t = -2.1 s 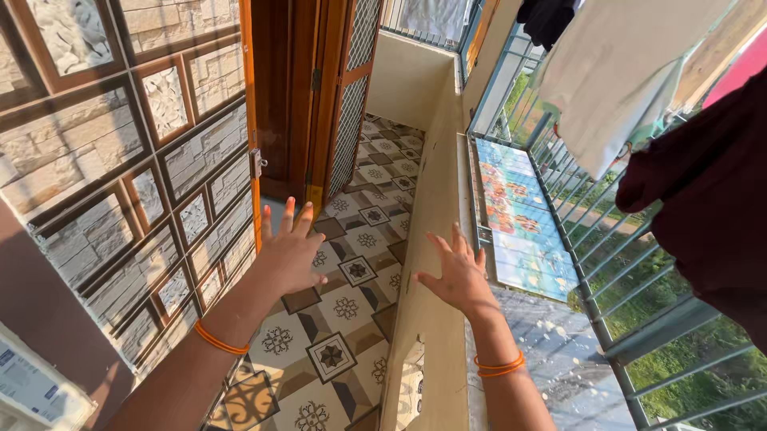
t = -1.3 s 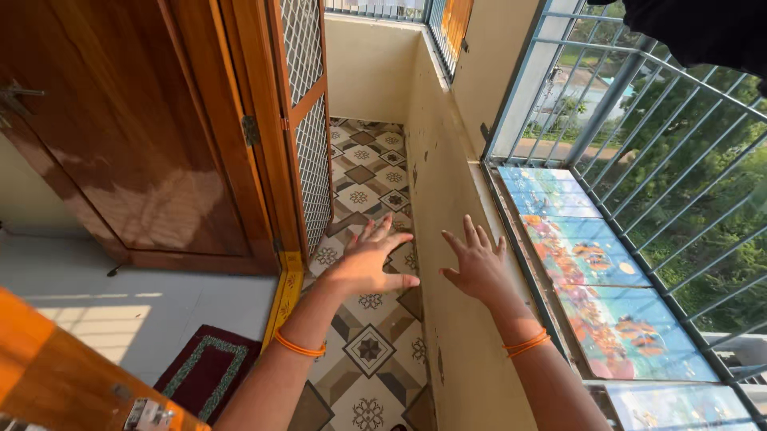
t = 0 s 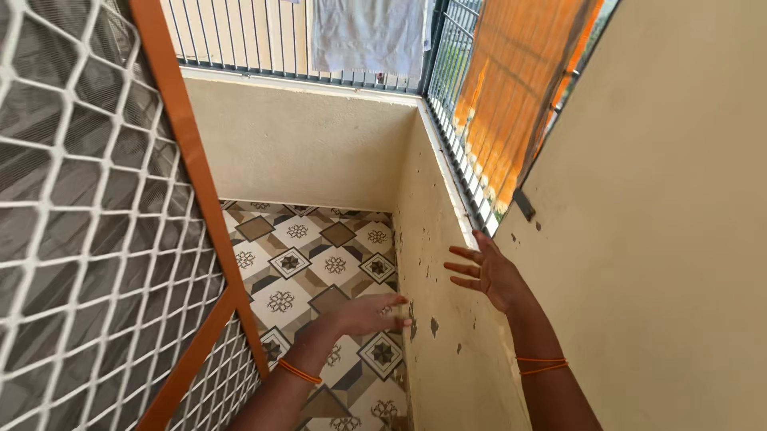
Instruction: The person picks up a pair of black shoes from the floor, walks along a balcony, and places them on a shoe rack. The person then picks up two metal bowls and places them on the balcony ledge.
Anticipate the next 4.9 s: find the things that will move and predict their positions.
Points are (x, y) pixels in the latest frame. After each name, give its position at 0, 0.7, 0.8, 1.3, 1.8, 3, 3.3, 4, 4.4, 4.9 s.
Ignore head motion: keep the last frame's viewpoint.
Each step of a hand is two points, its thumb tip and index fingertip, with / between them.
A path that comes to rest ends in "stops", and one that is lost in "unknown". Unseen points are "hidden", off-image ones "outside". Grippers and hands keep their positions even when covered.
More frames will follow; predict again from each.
left hand: (407, 323)/(402, 298) (343, 138)/(318, 120) (317, 135)/(297, 111) (261, 73)/(251, 78) (137, 68)/(122, 67) outside outside outside outside outside
right hand: (481, 235)/(474, 230) (361, 105)/(354, 107) (348, 122)/(349, 112) (319, 62)/(319, 60) (189, 47)/(184, 45) outside outside outside outside outside

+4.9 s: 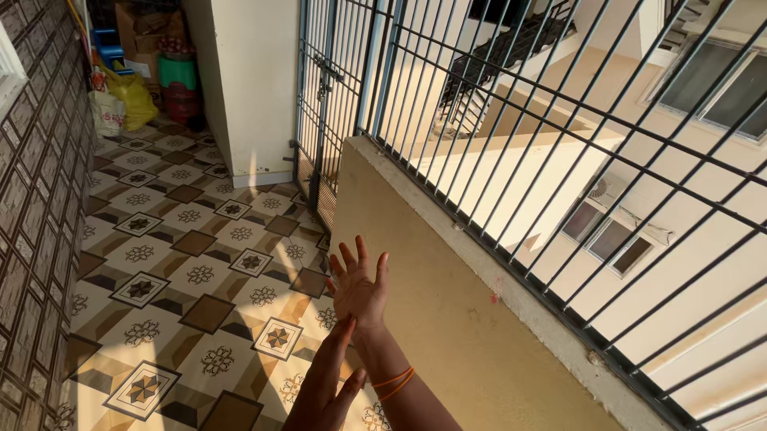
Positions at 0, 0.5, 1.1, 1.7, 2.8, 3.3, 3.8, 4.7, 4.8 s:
left hand: (362, 367)/(348, 319) (234, 154)/(213, 136) (215, 95)/(214, 88) (195, 48)/(185, 42) (149, 13)/(150, 16) (158, 29)/(162, 38) (143, 32)/(150, 40) (136, 83)/(142, 91) (136, 85)/(141, 93)
right hand: (386, 256)/(355, 236) (257, 138)/(231, 136) (225, 73)/(213, 74) (198, 38)/(186, 38) (157, 28)/(153, 34) (161, 31)/(161, 37) (158, 49)/(158, 54) (188, 123)/(192, 122) (189, 123)/(192, 122)

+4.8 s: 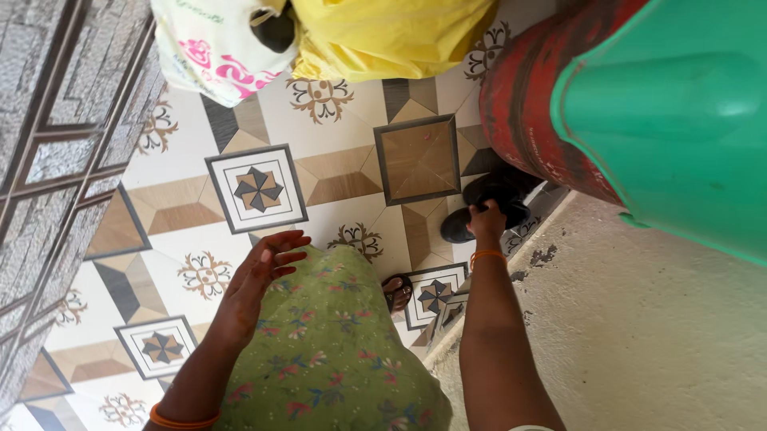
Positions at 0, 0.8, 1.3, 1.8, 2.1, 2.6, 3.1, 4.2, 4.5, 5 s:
black velcro strap shoe: (496, 188) (49, 89) hidden hidden hidden outside outside outside outside outside
black velcro strap shoe: (477, 220) hidden hidden hidden outside outside outside outside outside outside
left hand: (265, 251)/(299, 235) (457, 423)/(384, 341) unknown

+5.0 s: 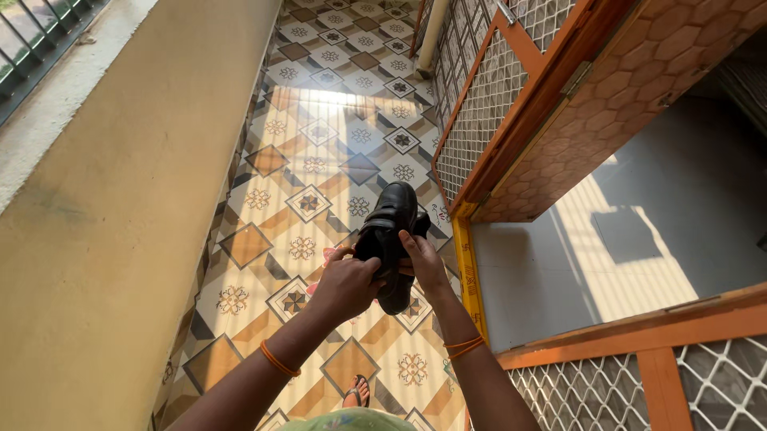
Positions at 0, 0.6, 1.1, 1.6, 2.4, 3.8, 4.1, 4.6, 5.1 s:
black velcro strap shoe: (387, 227) (365, 64) outside outside outside outside outside outside outside
black velcro strap shoe: (398, 291) (323, 105) (340, 12) outside outside outside outside outside outside
left hand: (386, 284)/(376, 273) (326, 67)/(335, 94) (358, 4)/(354, 20) outside outside outside outside outside outside
right hand: (401, 235)/(399, 236) (373, 70)/(360, 63) outside outside outside outside outside outside outside

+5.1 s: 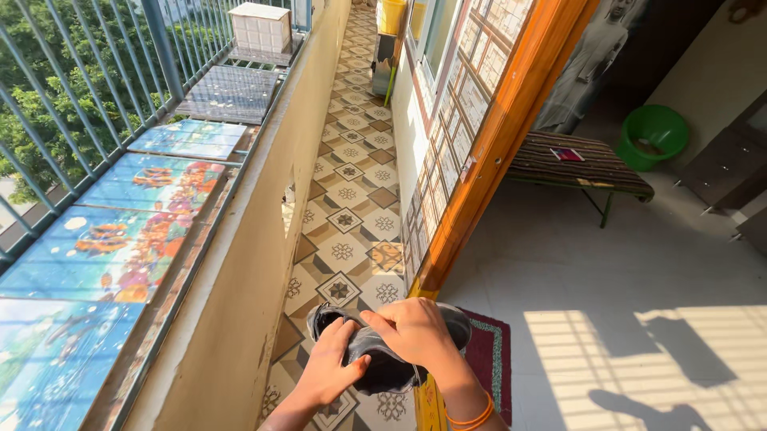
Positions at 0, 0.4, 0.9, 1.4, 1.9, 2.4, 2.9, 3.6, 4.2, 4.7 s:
black velcro strap shoe: (398, 347) (351, 185) (358, 107) (354, 46) (364, 28) (394, 15) (383, 2) (371, 7) (368, 5) outside
black velcro strap shoe: (328, 323) (305, 209) (325, 129) (341, 77) (353, 47) (372, 11) (364, 5) (357, 4) (354, 6) (347, 4)
left hand: (367, 360)/(354, 325) (327, 208)/(324, 208) (345, 119)/(345, 123) (341, 64)/(339, 63) (356, 40)/(354, 47) (368, 24)/(372, 22) (366, 18)/(370, 15) (361, 8)/(361, 4) (356, 9)/(354, 4) (349, 4)/(347, 3)
right hand: (368, 313)/(393, 330) (325, 153)/(337, 157) (351, 104)/(355, 101) (349, 52)/(346, 42) (361, 32)/(366, 33) (392, 30)/(393, 28) (384, 18)/(382, 15) (371, 15)/(373, 15) (367, 12)/(368, 11) (357, 7)/(359, 6)

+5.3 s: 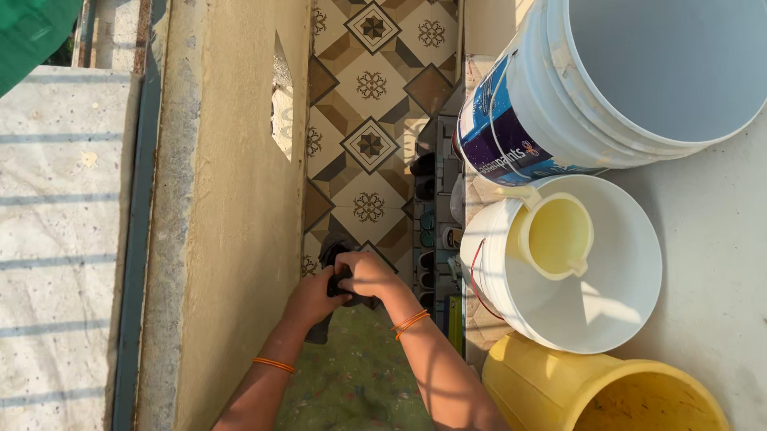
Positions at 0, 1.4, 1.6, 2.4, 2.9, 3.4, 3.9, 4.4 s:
black velcro strap shoe: (348, 273) (372, 145) (373, 145) (374, 152) (437, 153) stops
black velcro strap shoe: (324, 293) (347, 161) (349, 159) (344, 162) (352, 167) (352, 169) (351, 173) (363, 164)
small black shoe: (423, 165) (423, 165) (432, 157) (394, 173) (394, 173) (394, 173) (394, 173) (389, 180)
left hand: (350, 297)/(338, 275) (367, 173)/(363, 165) (368, 172)/(365, 163) (367, 175)/(370, 160) (369, 180)/(368, 165) (367, 181)/(367, 167) (364, 187)/(364, 171) (362, 181)/(368, 169)
right hand: (343, 285)/(344, 272) (418, 185)/(428, 189) (410, 166)/(421, 161) (383, 164)/(382, 163) (436, 159)/(454, 162) (412, 200)/(427, 180) (428, 186)/(435, 181) (400, 188)/(399, 186)

